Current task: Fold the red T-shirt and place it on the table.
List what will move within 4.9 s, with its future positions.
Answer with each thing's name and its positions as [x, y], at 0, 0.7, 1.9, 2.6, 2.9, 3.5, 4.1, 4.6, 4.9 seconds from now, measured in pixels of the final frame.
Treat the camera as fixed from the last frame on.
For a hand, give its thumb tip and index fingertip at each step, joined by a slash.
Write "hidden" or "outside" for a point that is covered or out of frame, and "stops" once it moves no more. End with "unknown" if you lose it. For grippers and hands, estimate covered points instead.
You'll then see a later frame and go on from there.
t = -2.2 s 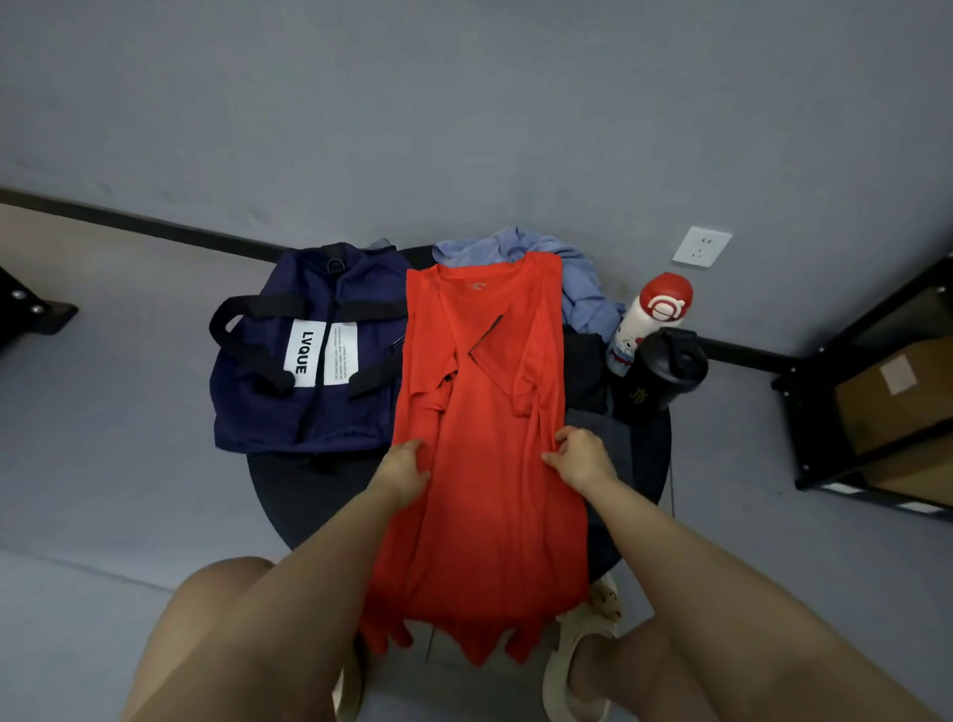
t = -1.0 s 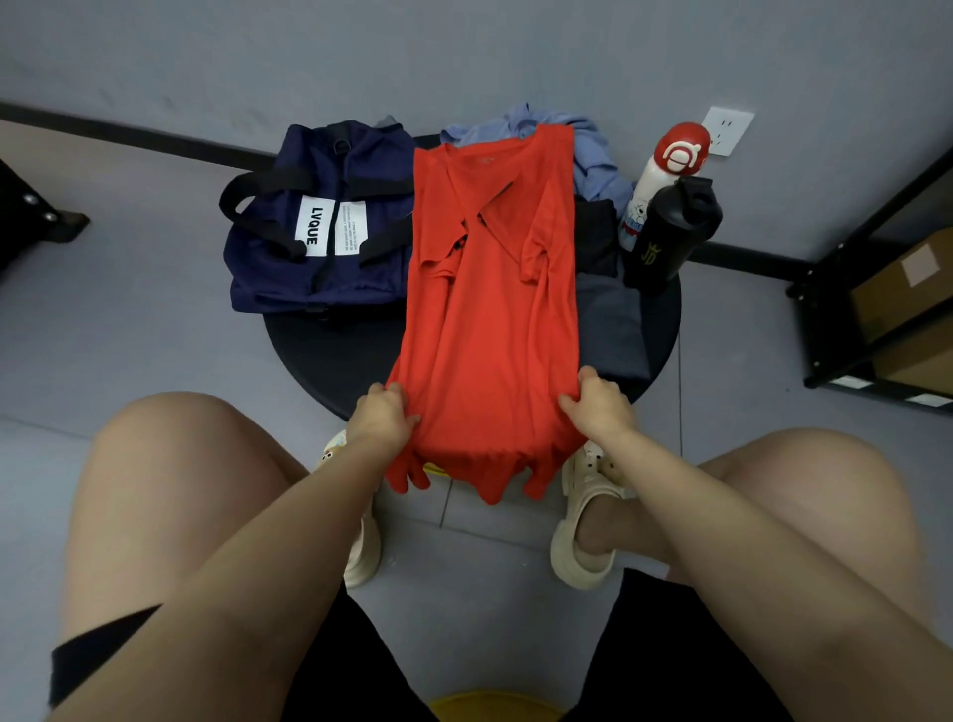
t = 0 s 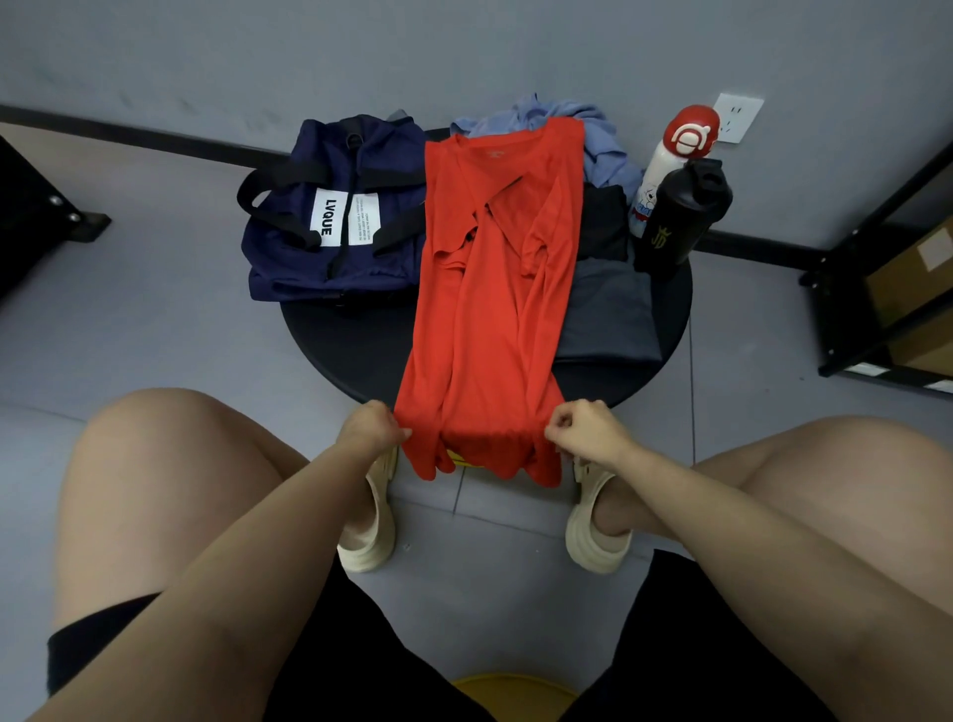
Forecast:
red T-shirt: [493, 293] [494, 306] [500, 303] [505, 262] [510, 261] [525, 339] [518, 310] [512, 291] [506, 288]
left hand: [409, 428]/[397, 432] [407, 444]/[413, 440] [393, 382]/[418, 381] [400, 280]/[403, 272] [391, 261]/[394, 249] [381, 299]/[386, 284] [407, 218]/[415, 222] [411, 172]/[425, 189] [407, 171]/[421, 188]
right hand: [551, 429]/[550, 443] [566, 444]/[559, 449] [588, 383]/[587, 382] [598, 290]/[599, 287] [635, 268]/[628, 266] [670, 316]/[658, 311] [630, 227]/[618, 239] [595, 179]/[590, 198] [580, 162]/[578, 178]

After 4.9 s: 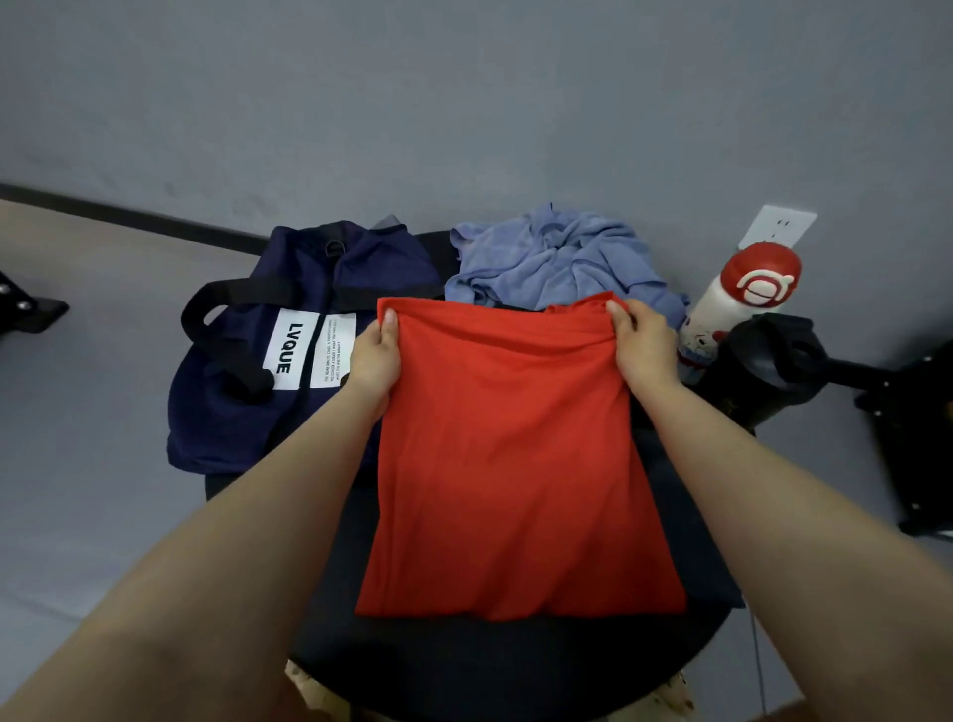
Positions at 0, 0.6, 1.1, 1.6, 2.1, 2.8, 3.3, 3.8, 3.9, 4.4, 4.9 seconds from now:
red T-shirt: [512, 462] [508, 459] [510, 462] [519, 459] [522, 514] [527, 524] [529, 523] [526, 528] [527, 524] [526, 522] [517, 522]
left hand: [387, 308]/[405, 325] [412, 379]/[390, 358] [410, 537]/[376, 499] [414, 532]/[395, 524] [388, 626]/[359, 567] [490, 464]/[510, 407] [461, 427]/[450, 381] [490, 403]/[500, 358] [507, 388]/[511, 349] [493, 366]/[485, 353] [469, 504]/[470, 447]
right hand: [612, 303]/[608, 318] [589, 370]/[613, 360] [610, 525]/[647, 496] [646, 507]/[657, 502] [666, 587]/[681, 585] [552, 460]/[544, 409] [560, 424]/[574, 372] [562, 449]/[567, 399] [568, 439]/[574, 388] [571, 442]/[576, 388] [548, 518]/[542, 457]

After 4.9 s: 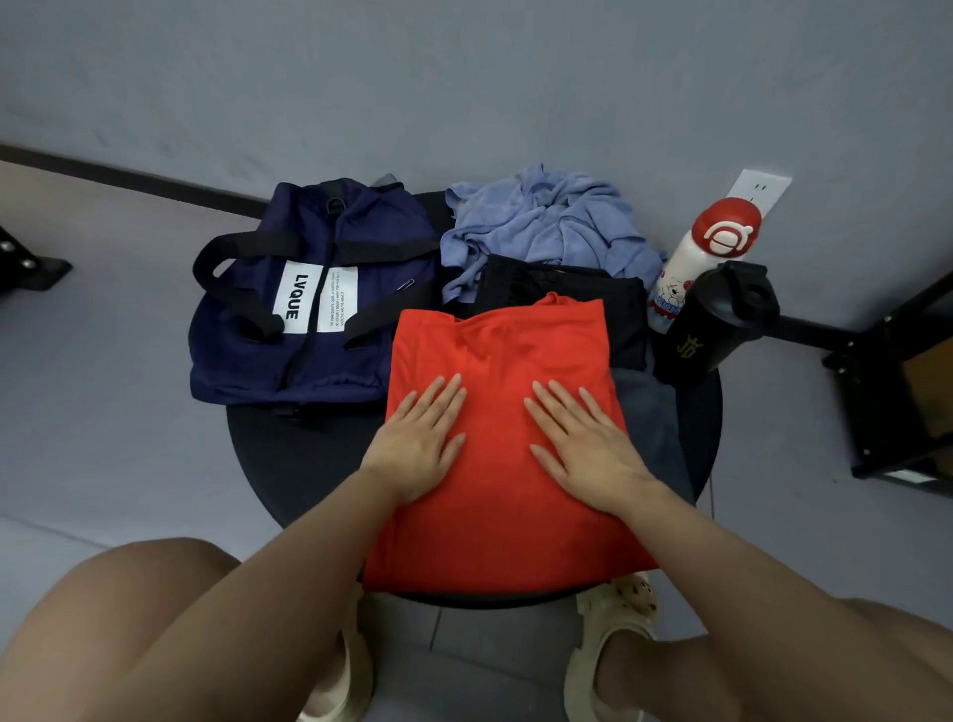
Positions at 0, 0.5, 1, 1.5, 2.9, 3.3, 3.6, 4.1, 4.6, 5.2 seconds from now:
red T-shirt: [505, 445] [503, 446] [507, 445] [508, 440] [480, 501] [471, 455] [468, 435] [473, 441] [434, 460] [407, 493]
left hand: [463, 431]/[463, 382] [447, 472]/[455, 416] [414, 598]/[451, 518] [408, 545]/[433, 510] [345, 507]/[352, 492] [335, 401]/[347, 393] [360, 363]/[370, 363] [448, 453]/[447, 404] [412, 481]/[406, 429] [366, 479]/[365, 427]
right hand: [531, 441]/[527, 391] [549, 475]/[545, 418] [618, 609]/[571, 511] [658, 572]/[601, 535] [612, 480]/[592, 462] [579, 389]/[552, 374] [565, 370]/[550, 351] [484, 452]/[488, 407] [449, 471]/[444, 423] [412, 482]/[413, 436]

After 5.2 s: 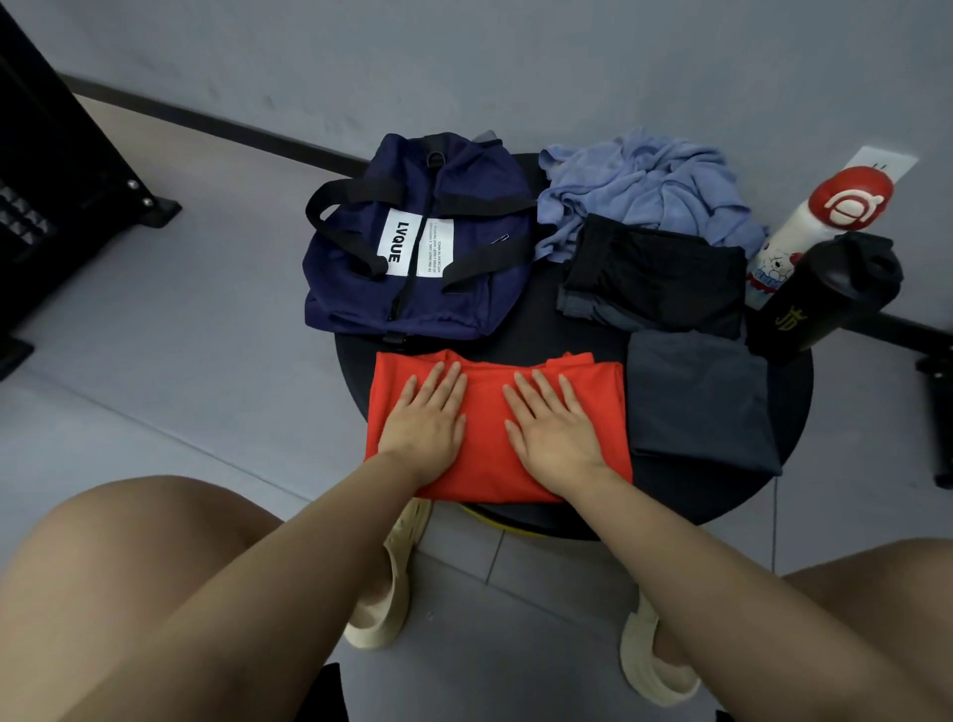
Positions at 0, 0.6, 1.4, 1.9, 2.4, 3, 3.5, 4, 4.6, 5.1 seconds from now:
red T-shirt: [497, 427] [497, 429] [497, 431] [517, 431] [549, 428] [556, 430] [575, 419] [576, 427] [550, 435] [527, 437]
left hand: [462, 409]/[463, 363] [435, 401]/[432, 362] [398, 430]/[375, 449] [431, 409]/[418, 408] [560, 462]/[558, 437] [524, 437]/[514, 393] [568, 436]/[562, 389] [552, 408]/[555, 368] [528, 424]/[523, 386] [490, 425]/[463, 404]
right hand: [504, 417]/[506, 377] [537, 417]/[553, 376] [495, 442]/[502, 399] [554, 451]/[560, 411] [547, 403]/[564, 393] [553, 408]/[562, 384] [620, 407]/[629, 388] [581, 413]/[583, 372] [547, 427]/[559, 386] [552, 424]/[604, 403]

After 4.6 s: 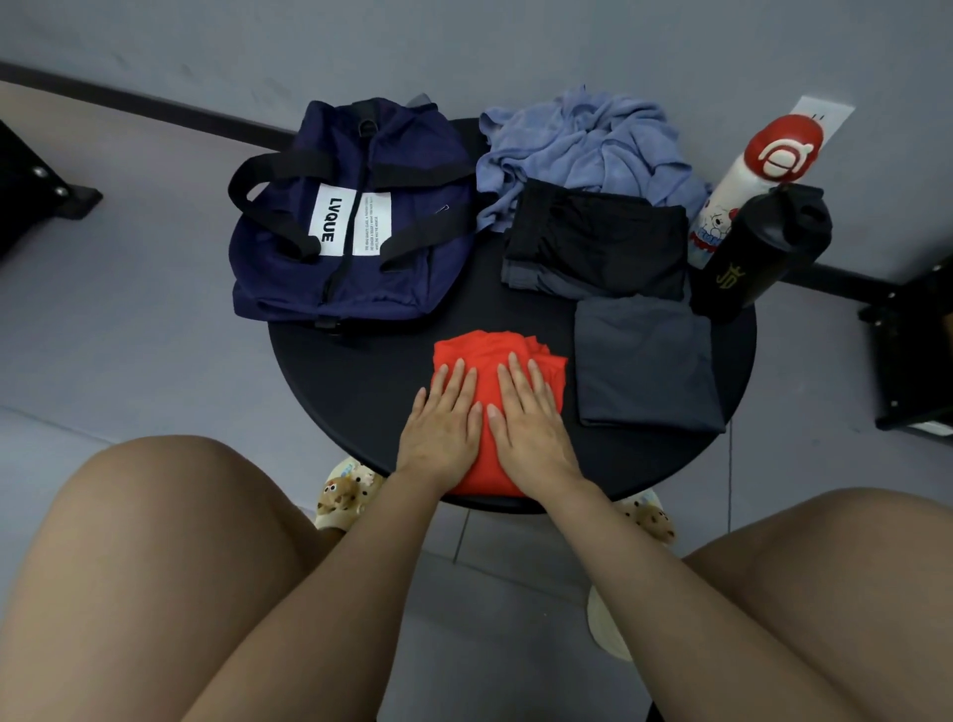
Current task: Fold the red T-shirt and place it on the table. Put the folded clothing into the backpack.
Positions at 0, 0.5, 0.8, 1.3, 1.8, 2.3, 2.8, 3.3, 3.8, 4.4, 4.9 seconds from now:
red T-shirt: [497, 411] [474, 414] [484, 418] [529, 375] [666, 312] [665, 345] [657, 347] stops
navy blue bag with white label: [351, 217] [351, 217] [351, 217] [351, 217] [351, 217] [351, 217] [351, 217] [351, 217] [351, 217] [351, 214] [346, 257]
left hand: [474, 402]/[469, 363] [435, 406]/[407, 386] [447, 418]/[432, 404] [490, 375]/[482, 359] [611, 312]/[608, 295] [615, 336]/[593, 302] [658, 341]/[651, 298] [658, 340]/[648, 301] [543, 286]/[543, 236] [352, 320]/[371, 277] [404, 338]/[397, 334]
right hand: [492, 403]/[504, 360] [497, 399]/[550, 374] [510, 400]/[539, 407] [565, 360]/[590, 342] [699, 299]/[723, 285] [704, 329]/[735, 303] [680, 342]/[692, 305] [680, 337]/[694, 299] [596, 309]/[600, 266] [393, 322]/[395, 260] [423, 347]/[414, 328]

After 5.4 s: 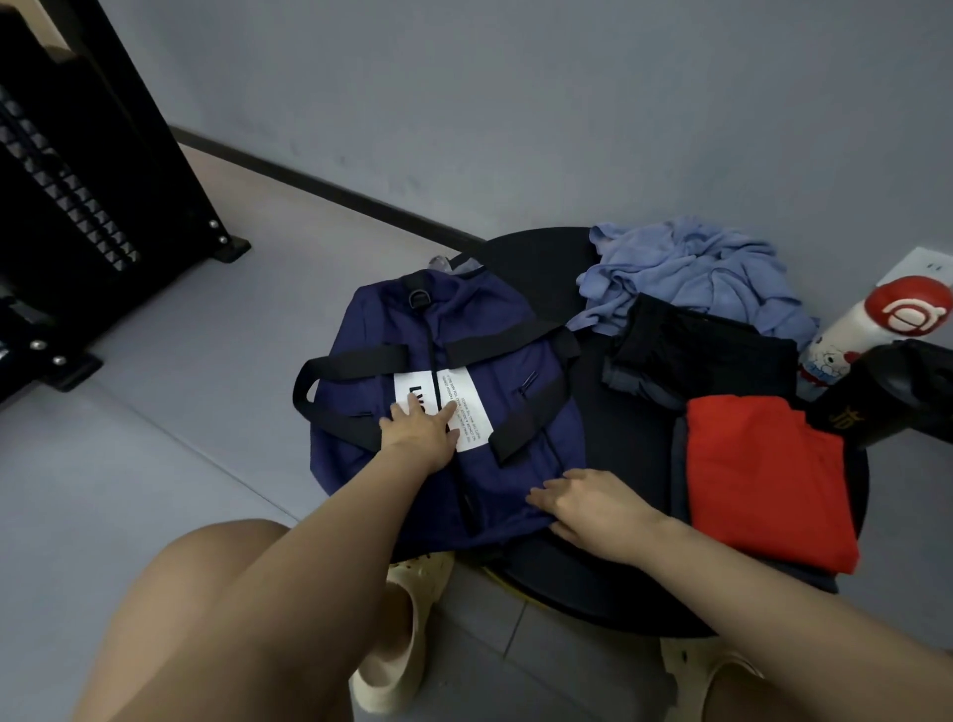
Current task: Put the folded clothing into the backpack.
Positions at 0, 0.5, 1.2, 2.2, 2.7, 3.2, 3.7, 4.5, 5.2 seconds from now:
navy blue bag with white label: [444, 408] [442, 411] [444, 412] [503, 393] [551, 411] [525, 390] [515, 386] [500, 389] [553, 401]
left hand: [453, 426]/[448, 394] [433, 420]/[433, 392] [405, 417]/[416, 371] [409, 318]/[452, 252] [469, 334]/[515, 258] [408, 310]/[451, 218] [429, 340]/[477, 245] [458, 356]/[499, 270] [485, 331]/[529, 243]
right hand: [543, 510]/[525, 489] [476, 433]/[476, 411] [467, 406]/[460, 399] [632, 284]/[620, 294] [681, 306]/[676, 287] [667, 312]/[631, 243] [645, 339]/[627, 291] [579, 400]/[589, 375] [648, 335]/[661, 285]

